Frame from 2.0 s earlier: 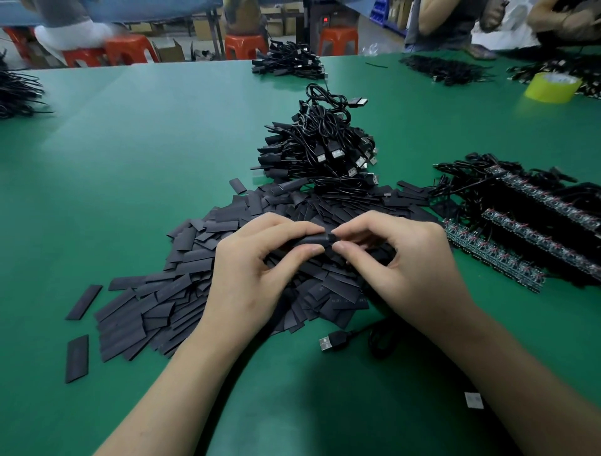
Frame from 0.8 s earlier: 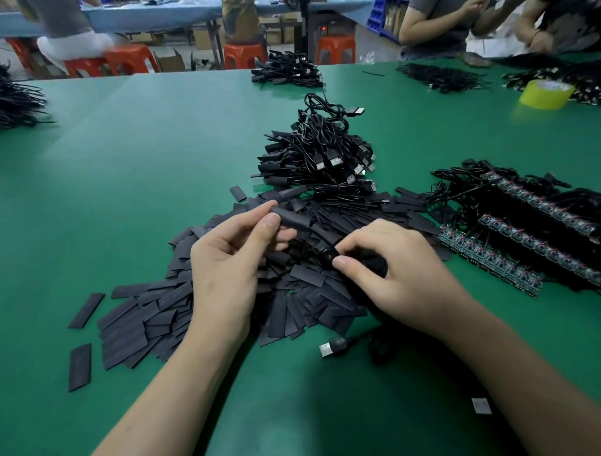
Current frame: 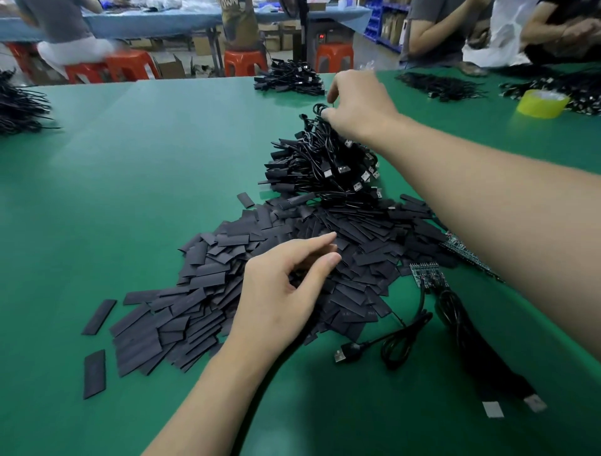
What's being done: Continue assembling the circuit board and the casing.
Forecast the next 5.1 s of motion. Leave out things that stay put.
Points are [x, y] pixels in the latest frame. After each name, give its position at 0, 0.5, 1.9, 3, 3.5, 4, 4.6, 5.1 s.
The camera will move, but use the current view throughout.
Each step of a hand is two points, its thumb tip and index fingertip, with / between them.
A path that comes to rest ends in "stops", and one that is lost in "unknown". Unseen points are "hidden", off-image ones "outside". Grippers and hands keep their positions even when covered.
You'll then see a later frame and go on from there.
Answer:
black USB cable with circuit board: [401, 342] [401, 342] [364, 375] [407, 324] [402, 330] [403, 328] [401, 332] [408, 334]
black USB cable with circuit board: [462, 334] [470, 340] [399, 347] [429, 354] stops
black USB cable with circuit board: [474, 334] [483, 343] [412, 342] [454, 363] stops
flat black sleeve casing: hidden hidden hidden hidden [329, 264] [328, 253] [314, 252] [317, 270]
left hand: [330, 257]/[332, 232] [335, 258]/[339, 239] [337, 269]/[340, 260] [323, 284]/[329, 276] [320, 261]/[330, 253] [321, 257]/[319, 240] [310, 253]/[311, 241] [315, 271]/[317, 257]
right hand: [329, 109]/[337, 104] [409, 272]/[416, 256] [354, 267]/[345, 262] [372, 233]/[376, 254] [337, 261]/[340, 278] [356, 237]/[351, 271] [350, 249]/[363, 284] [347, 261]/[364, 290]

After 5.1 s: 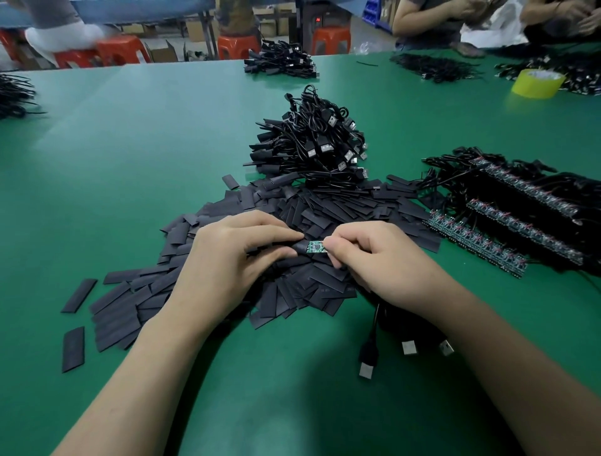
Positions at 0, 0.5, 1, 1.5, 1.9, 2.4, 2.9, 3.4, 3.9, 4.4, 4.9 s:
black USB cable with circuit board: [380, 306] [378, 306] [378, 305] [371, 291] [369, 289] [363, 285] [361, 284] [363, 283] [316, 97] [304, 109] hidden
black USB cable with circuit board: [402, 322] [402, 322] [402, 322] [402, 322] [402, 322] [402, 322] [402, 322] [402, 322] [402, 322] [402, 322] [393, 295]
black USB cable with circuit board: [424, 328] [424, 328] [424, 328] [424, 328] [424, 328] [424, 328] [424, 328] [424, 328] [424, 328] [424, 328] [406, 298]
flat black sleeve casing: [297, 247] [296, 246] [302, 244] [302, 232] [300, 234] [301, 228] [305, 226] [310, 213] [276, 49] hidden hidden
left hand: [293, 248]/[297, 235] [291, 247]/[295, 233] [299, 249]/[301, 232] [298, 238]/[301, 219] [299, 239]/[305, 224] [299, 230]/[305, 216] [304, 229]/[303, 207] [294, 220]/[290, 203] [299, 221]/[300, 208] [298, 222]/[301, 212] [304, 231]/[311, 220]
right hand: [326, 238]/[343, 267] [328, 236]/[343, 264] [326, 236]/[335, 266] [330, 232]/[330, 230] [330, 234]/[324, 233] [327, 233]/[327, 220] [327, 232]/[327, 225] [334, 226]/[333, 224] [293, 44]/[296, 50] [348, 170]/[355, 180] [375, 234]/[389, 229]

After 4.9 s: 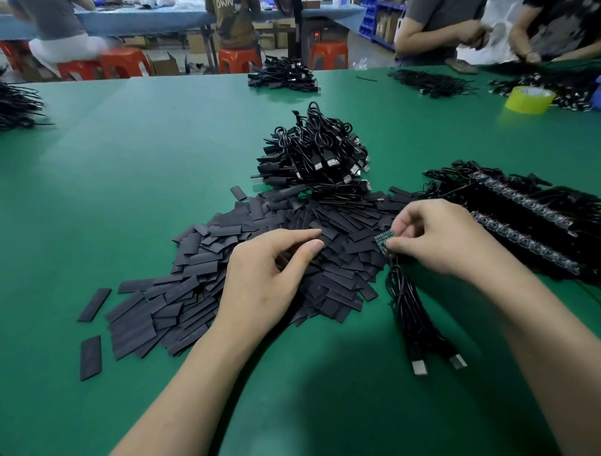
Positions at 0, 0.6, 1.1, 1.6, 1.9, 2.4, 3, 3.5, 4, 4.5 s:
black USB cable with circuit board: [404, 303] [345, 317] [333, 324] [323, 284] [331, 282] [347, 294] [384, 306] [380, 309] [385, 313] [386, 310]
black USB cable with circuit board: [416, 306] [358, 314] [346, 319] [340, 261] [400, 245] [433, 281] [454, 287] stops
left hand: [315, 241]/[321, 231] [317, 248]/[318, 244] [322, 253]/[326, 249] [294, 223]/[296, 227] [283, 219]/[288, 220] [302, 224]/[297, 227] [275, 251]/[289, 238] [294, 242]/[303, 241] [318, 252]/[313, 232] [300, 243]/[300, 224]
right hand: [381, 244]/[394, 239] [319, 245]/[328, 242] [333, 255]/[336, 254] [392, 230]/[390, 224] [475, 178]/[446, 178] [376, 232]/[383, 232] [345, 228]/[339, 249] [319, 248]/[320, 255] [327, 236]/[325, 257] [331, 235]/[338, 268]

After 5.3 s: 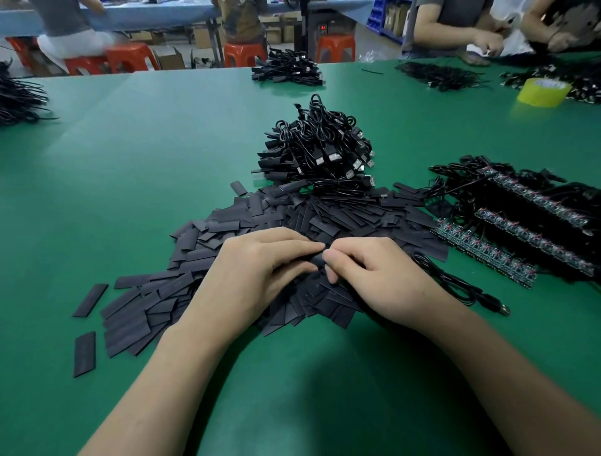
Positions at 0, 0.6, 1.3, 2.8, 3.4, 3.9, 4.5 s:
black USB cable with circuit board: [374, 278] [366, 254] [365, 251] [368, 286] [344, 263] [319, 140] hidden
flat black sleeve casing: [316, 258] [303, 246] [309, 240] [311, 222] [284, 212] [293, 107] hidden
left hand: [315, 263]/[319, 243] [304, 248]/[306, 234] [308, 243]/[312, 229] [319, 239]/[293, 212] [297, 223]/[270, 208] [314, 236]/[290, 213] [318, 248]/[311, 243]
right hand: [326, 252]/[333, 278] [331, 245]/[326, 243] [329, 245]/[329, 234] [331, 235]/[326, 242] [322, 264]/[333, 265] [310, 134]/[324, 154] [392, 231]/[409, 234]

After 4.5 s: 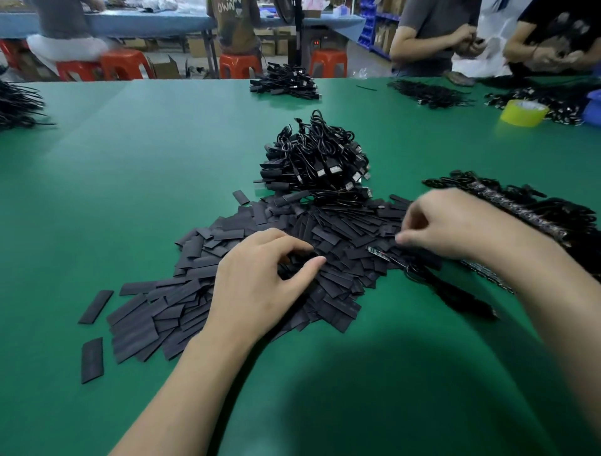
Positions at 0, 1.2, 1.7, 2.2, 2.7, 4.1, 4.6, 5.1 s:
black USB cable with circuit board: [443, 287] [368, 254] [381, 251] [377, 252] [372, 254] [372, 259] stops
flat black sleeve casing: hidden hidden [322, 253] [321, 243] [313, 240] [312, 251] [314, 256] [317, 252]
left hand: [322, 256]/[314, 251] [344, 282]/[341, 276] [307, 245]/[309, 251] [319, 248]/[315, 233] [310, 244]/[307, 230] [311, 255]/[311, 240] [318, 262]/[319, 244] [314, 258]/[314, 241]
right hand: [390, 240]/[406, 243] [336, 243]/[333, 236] [336, 239]/[339, 237] [336, 237]/[338, 240] [341, 237]/[344, 265] [334, 253]/[334, 253] [332, 257]/[334, 257] [337, 248]/[335, 266]

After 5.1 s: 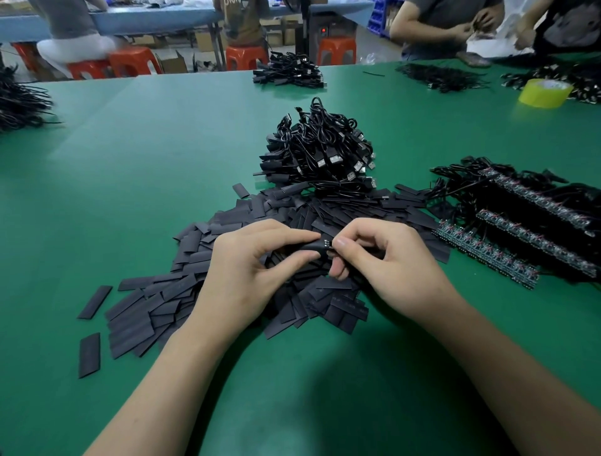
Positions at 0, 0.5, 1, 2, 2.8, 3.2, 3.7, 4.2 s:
black USB cable with circuit board: [372, 254] [360, 264] [354, 264] [339, 270] [338, 267] [336, 269] [338, 273] [344, 261]
flat black sleeve casing: [315, 245] [321, 245] [313, 229] [312, 223] [313, 233] [311, 222] [310, 226] [286, 213]
left hand: [312, 252]/[312, 234] [315, 253]/[314, 232] [301, 234]/[291, 224] [310, 241]/[298, 211] [309, 246]/[307, 247] [309, 234]/[303, 213] [308, 234]/[302, 213] [270, 216]/[273, 205]
right hand: [336, 242]/[333, 260] [334, 244]/[331, 261] [335, 237]/[332, 255] [330, 240]/[321, 233] [323, 250]/[318, 252] [329, 242]/[323, 241] [328, 243]/[322, 242] [322, 271]/[330, 271]

